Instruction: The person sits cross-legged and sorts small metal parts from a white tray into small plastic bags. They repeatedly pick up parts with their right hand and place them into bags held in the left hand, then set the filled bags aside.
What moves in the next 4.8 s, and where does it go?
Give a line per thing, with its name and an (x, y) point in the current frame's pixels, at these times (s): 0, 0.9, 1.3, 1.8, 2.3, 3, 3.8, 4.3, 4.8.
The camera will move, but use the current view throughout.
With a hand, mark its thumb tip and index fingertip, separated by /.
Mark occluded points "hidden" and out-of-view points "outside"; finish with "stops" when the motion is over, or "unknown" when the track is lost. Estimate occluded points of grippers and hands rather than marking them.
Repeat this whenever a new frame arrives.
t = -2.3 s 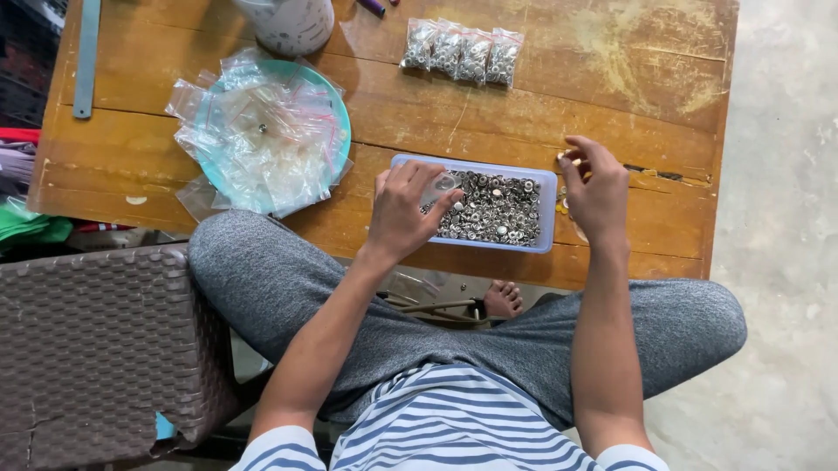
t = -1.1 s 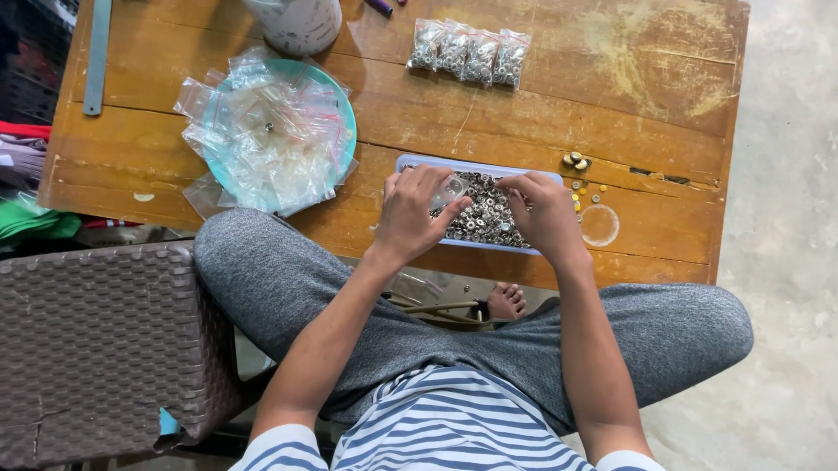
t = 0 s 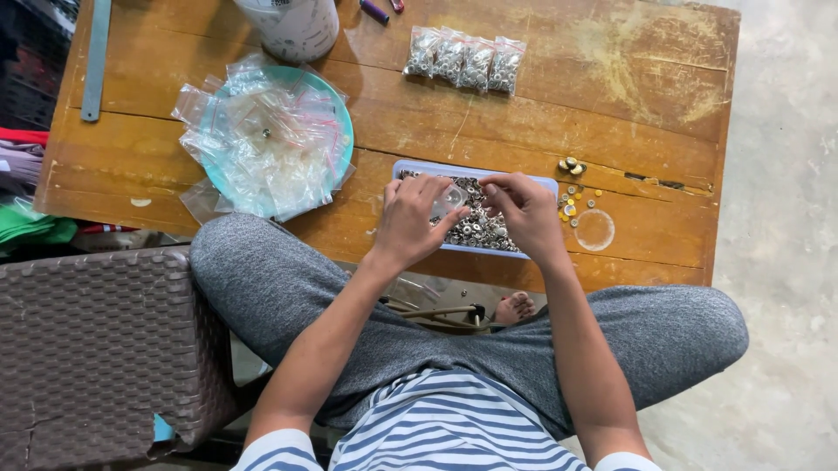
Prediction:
small clear zip bag: (448, 201) (450, 206) (451, 208) (455, 215) (451, 211) (457, 220) (458, 213) stops
left hand: (467, 210)/(454, 188) (464, 210)/(455, 194) (465, 214)/(456, 195) (469, 227)/(460, 199) (473, 217)/(457, 206) (480, 230)/(473, 199) (475, 232)/(459, 197) (473, 220)/(459, 194) (470, 222)/(460, 198)
right hand: (486, 188)/(480, 181) (482, 217)/(481, 207) (482, 210)/(481, 201) (475, 208)/(475, 201) (490, 222)/(486, 212) (474, 207)/(473, 200) (480, 222)/(484, 216) (484, 204)/(481, 193) (475, 201)/(475, 191)

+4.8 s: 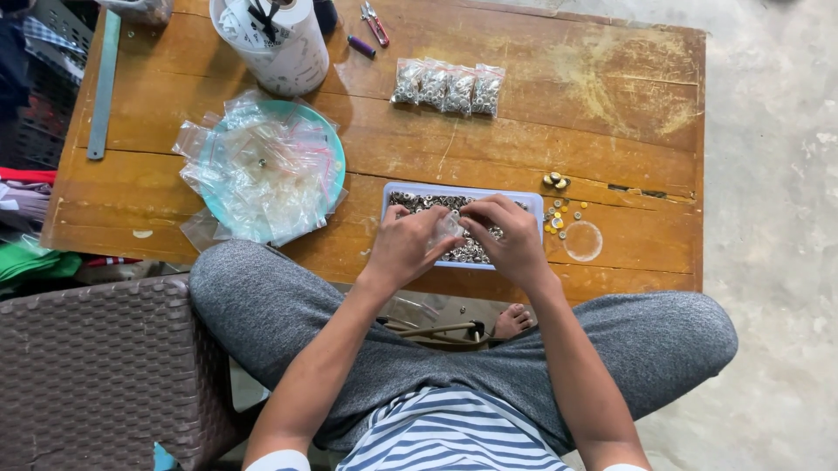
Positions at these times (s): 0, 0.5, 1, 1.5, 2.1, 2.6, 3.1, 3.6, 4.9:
small clear zip bag: (445, 230) (447, 228) (448, 227) (448, 228) (447, 229) (447, 228) (440, 230) (450, 244) (449, 252)
left hand: (459, 239)/(448, 217) (461, 239)/(449, 216) (460, 239)/(447, 218) (460, 239)/(448, 218) (461, 239)/(447, 219) (459, 238)/(448, 220) (465, 239)/(458, 223) (464, 235)/(469, 224) (461, 236)/(466, 227)
right hand: (462, 219)/(462, 210) (467, 217)/(468, 211) (478, 230)/(477, 225) (478, 232)/(472, 222) (477, 232)/(472, 222) (478, 233)/(474, 223) (464, 233)/(461, 218) (472, 233)/(475, 213) (467, 232)/(468, 222)

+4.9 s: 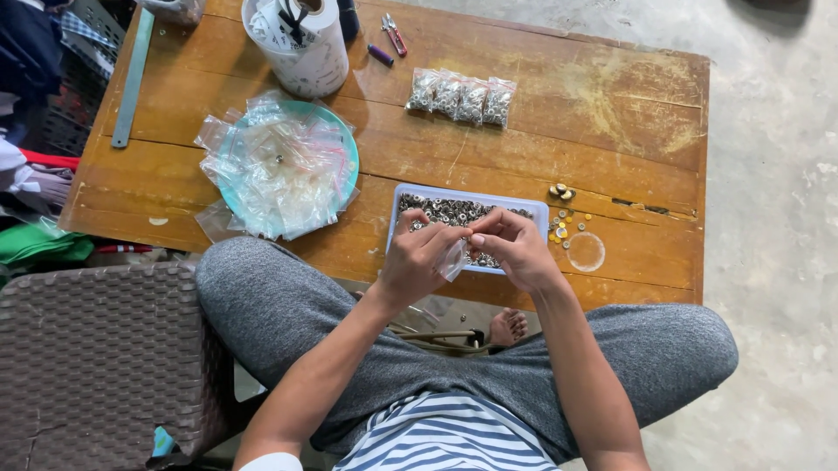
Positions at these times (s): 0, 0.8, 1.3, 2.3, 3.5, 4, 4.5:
small clear zip bag: (453, 258) (459, 257) (459, 254) (461, 260) (455, 250) (455, 245) (453, 241)

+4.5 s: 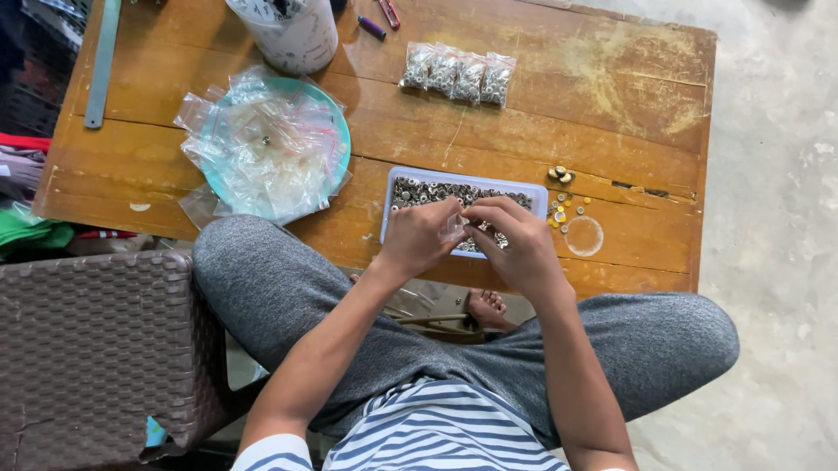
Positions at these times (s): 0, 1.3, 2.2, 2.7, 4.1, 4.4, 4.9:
small clear zip bag: (453, 229) (474, 221) (477, 224) (472, 225) (441, 201) (447, 204) (447, 207)
left hand: (470, 229)/(457, 220) (477, 249)/(474, 224) (481, 246)/(482, 229) (476, 245)/(474, 229) (469, 209)/(456, 195) (476, 215)/(463, 201) (475, 213)/(463, 202)
right hand: (469, 228)/(463, 213) (499, 217)/(494, 211) (497, 226)/(493, 220) (491, 228)/(485, 219) (470, 229)/(480, 190) (467, 235)/(468, 208) (477, 217)/(477, 208)

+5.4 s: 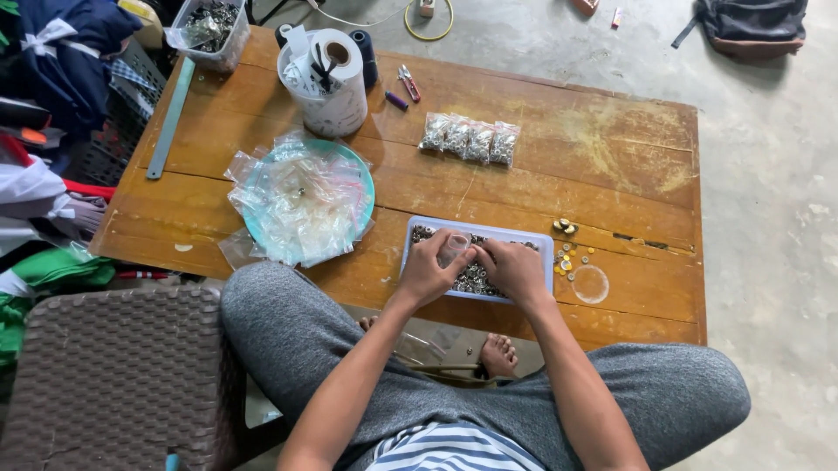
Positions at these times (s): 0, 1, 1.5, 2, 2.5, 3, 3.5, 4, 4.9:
small clear zip bag: (453, 249) (450, 250) (457, 255) (460, 260) (445, 247) (425, 239) (433, 244) stops
left hand: (479, 252)/(468, 243) (476, 251)/(463, 245) (479, 260)/(467, 249) (480, 266)/(469, 253) (469, 247)/(456, 240) (449, 237)/(438, 230) (455, 242)/(443, 236) stops
right hand: (476, 250)/(485, 255) (482, 272)/(476, 264) (487, 276)/(486, 267) (498, 253)/(490, 245) (484, 255)/(481, 249) (471, 285)/(468, 280) (503, 259)/(495, 252) (466, 281)/(453, 272) (468, 267)/(459, 256)

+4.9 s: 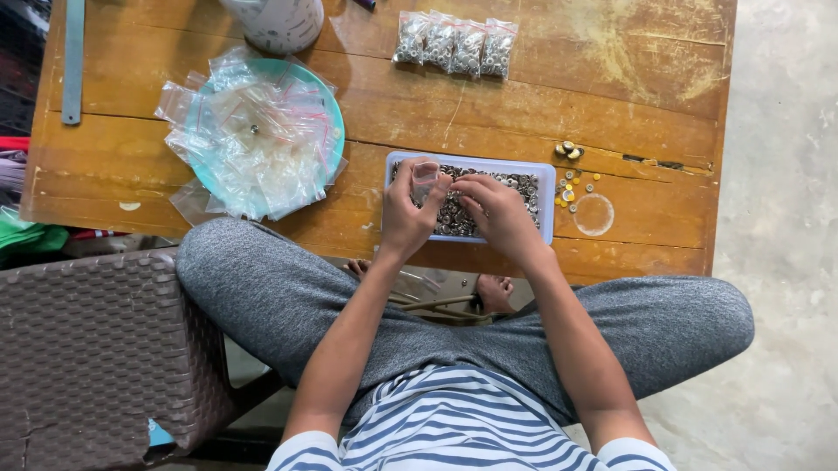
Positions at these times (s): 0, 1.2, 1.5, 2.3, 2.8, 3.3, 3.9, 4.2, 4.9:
small clear zip bag: (424, 182) (426, 183) (428, 181) (431, 188) (435, 189) (438, 189) (448, 195) (450, 204) (426, 187)
left hand: (450, 176)/(439, 168) (452, 178)/(443, 172) (460, 183)/(440, 174) (461, 188)/(444, 178) (466, 190)/(448, 181) (465, 191)/(449, 182) (475, 202)/(458, 189) (481, 213)/(461, 196) (458, 185)/(437, 172)
right hand: (463, 199)/(452, 187) (522, 182)/(511, 178) (481, 218)/(481, 195) (493, 190)/(484, 181) (494, 191)/(483, 175) (489, 197)/(486, 183) (481, 190)/(485, 179) (468, 196)/(466, 191) (468, 225)/(460, 216)

